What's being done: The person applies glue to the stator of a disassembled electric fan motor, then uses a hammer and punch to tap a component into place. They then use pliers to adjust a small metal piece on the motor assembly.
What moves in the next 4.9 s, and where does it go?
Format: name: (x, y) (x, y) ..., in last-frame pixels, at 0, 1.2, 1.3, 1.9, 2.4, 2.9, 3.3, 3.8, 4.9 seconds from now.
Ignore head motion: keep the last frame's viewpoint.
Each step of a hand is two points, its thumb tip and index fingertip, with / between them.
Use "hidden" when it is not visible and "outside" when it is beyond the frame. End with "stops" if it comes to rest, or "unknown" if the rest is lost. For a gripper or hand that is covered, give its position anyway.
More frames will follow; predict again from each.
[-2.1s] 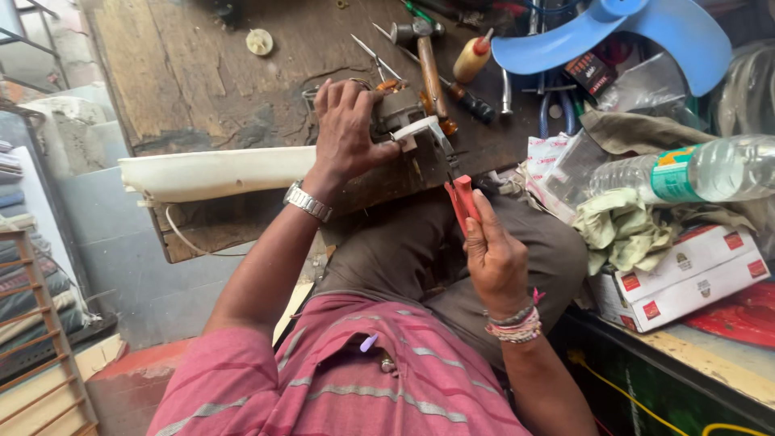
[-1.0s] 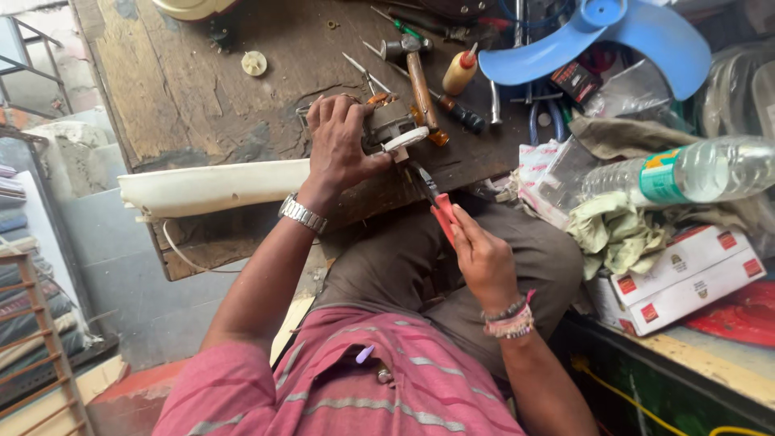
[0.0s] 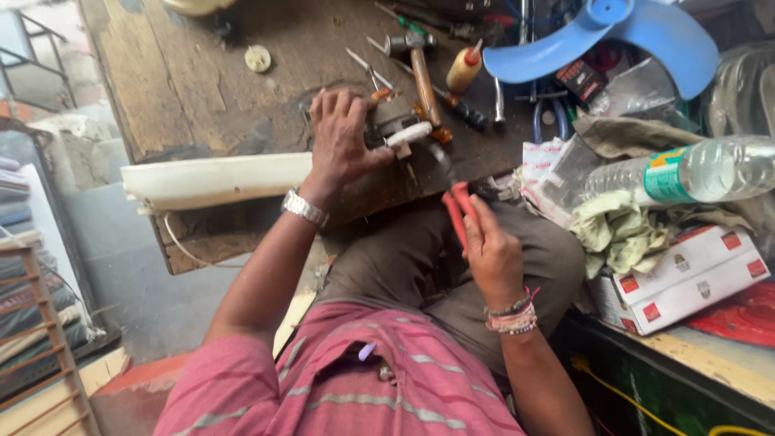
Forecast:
red-handled pliers: (455, 191) (459, 143) stops
right hand: (465, 222)/(470, 199) (409, 178)/(407, 187) (410, 177)/(404, 187) (418, 174)/(408, 187) stops

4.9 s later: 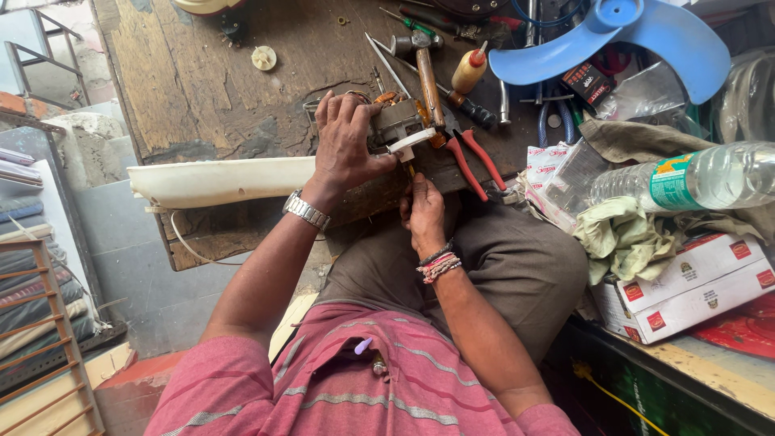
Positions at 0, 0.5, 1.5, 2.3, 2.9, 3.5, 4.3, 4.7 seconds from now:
red-handled pliers: (463, 142) (463, 142) (463, 142) (463, 142) (463, 142) (463, 142) (458, 147) (465, 188)
right hand: (421, 174)/(410, 192) (419, 173)/(408, 191) (416, 174)/(408, 192) (413, 175)/(409, 191) (410, 178)/(419, 187) (409, 172)/(408, 190) (452, 183)/(467, 146) (460, 208)/(462, 204)

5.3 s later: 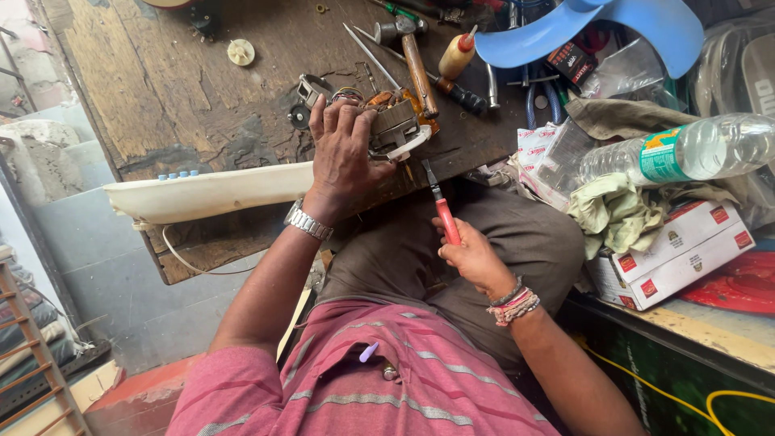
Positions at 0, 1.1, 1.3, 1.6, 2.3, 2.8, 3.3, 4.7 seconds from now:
red-handled pliers: (441, 203) (417, 198) (417, 198) (392, 220) (458, 208) (440, 200) (427, 200) (460, 167)
fan motor assembly with white plastic stand: (270, 183) (275, 172) (276, 171) (278, 167) (268, 168) (268, 166) (272, 160) (265, 157)
left hand: (397, 162)/(373, 111) (390, 165)/(378, 115) (390, 164)/(377, 113) (393, 158)/(377, 107) (385, 148)/(366, 97) (383, 141)/(362, 99) (386, 130)/(370, 93) (399, 160)/(409, 168)
right hand: (440, 250)/(433, 222) (409, 252)/(405, 238) (406, 252)/(402, 238) (395, 271)/(384, 247) (472, 250)/(465, 229) (437, 240)/(436, 227) (421, 245)/(421, 230) (473, 203)/(471, 192)

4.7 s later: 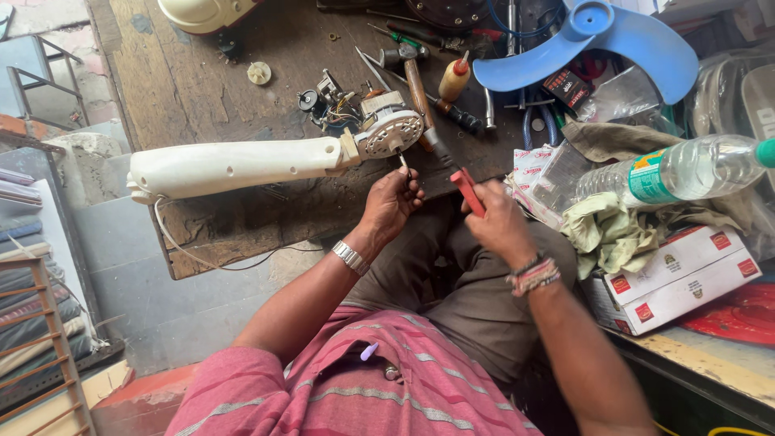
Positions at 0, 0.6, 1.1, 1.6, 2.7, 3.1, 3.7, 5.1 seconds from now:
red-handled pliers: (459, 177) (449, 154) (449, 150) (445, 147) (461, 172) (460, 164) (451, 164) (444, 143)
right hand: (471, 212)/(469, 202) (480, 171)/(461, 159) (483, 155)/(464, 146) (477, 165)/(472, 115) (481, 195)/(463, 153) (477, 189)/(466, 152) (468, 179)/(460, 169) (476, 144)/(462, 132)

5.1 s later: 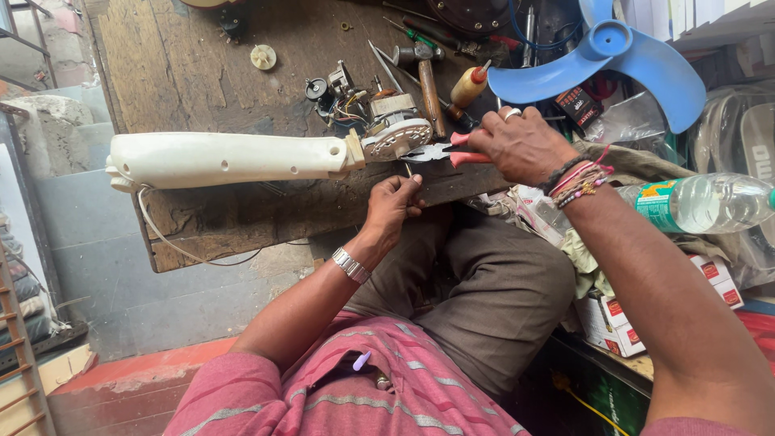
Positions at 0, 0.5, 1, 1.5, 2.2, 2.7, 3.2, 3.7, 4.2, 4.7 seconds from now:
red-handled pliers: (455, 150) (452, 150) (455, 154) (484, 164) (468, 172) (479, 168) (469, 173) (467, 172) (465, 174) (458, 158)
left hand: (418, 176)/(415, 191) (416, 175)/(413, 190) (416, 176)/(416, 190) (391, 165)/(411, 171) (405, 159)/(406, 162) (409, 186)/(422, 189) (411, 177)/(425, 183) (420, 174)/(424, 188) (411, 173)/(422, 183) (413, 176)/(422, 185)
right hand: (488, 155)/(475, 141) (496, 158)/(485, 135) (495, 161)/(472, 128) (503, 190)/(490, 153) (493, 197)/(478, 162) (496, 195)/(495, 162) (483, 198)/(495, 182) (484, 198)/(491, 182) (483, 195)/(476, 180) (484, 169)/(470, 158)

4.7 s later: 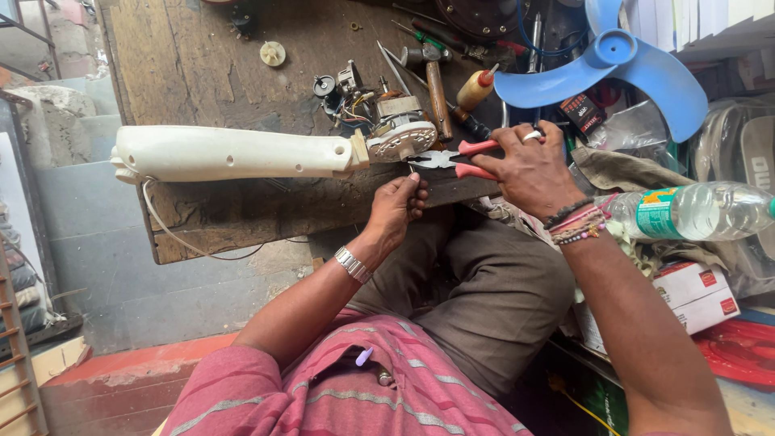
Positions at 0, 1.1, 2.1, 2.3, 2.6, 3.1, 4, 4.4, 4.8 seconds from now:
red-handled pliers: (461, 159) (452, 146) (454, 142) (456, 149) (460, 172) (470, 177) (511, 170) (519, 171) (482, 188)
right hand: (487, 171)/(473, 159) (478, 142)/(469, 131) (469, 140)/(474, 108) (495, 148)/(469, 120) (483, 188)/(467, 159) (483, 208)/(480, 180) (527, 196)/(518, 174) (497, 211)/(508, 178) (466, 226)/(470, 194)

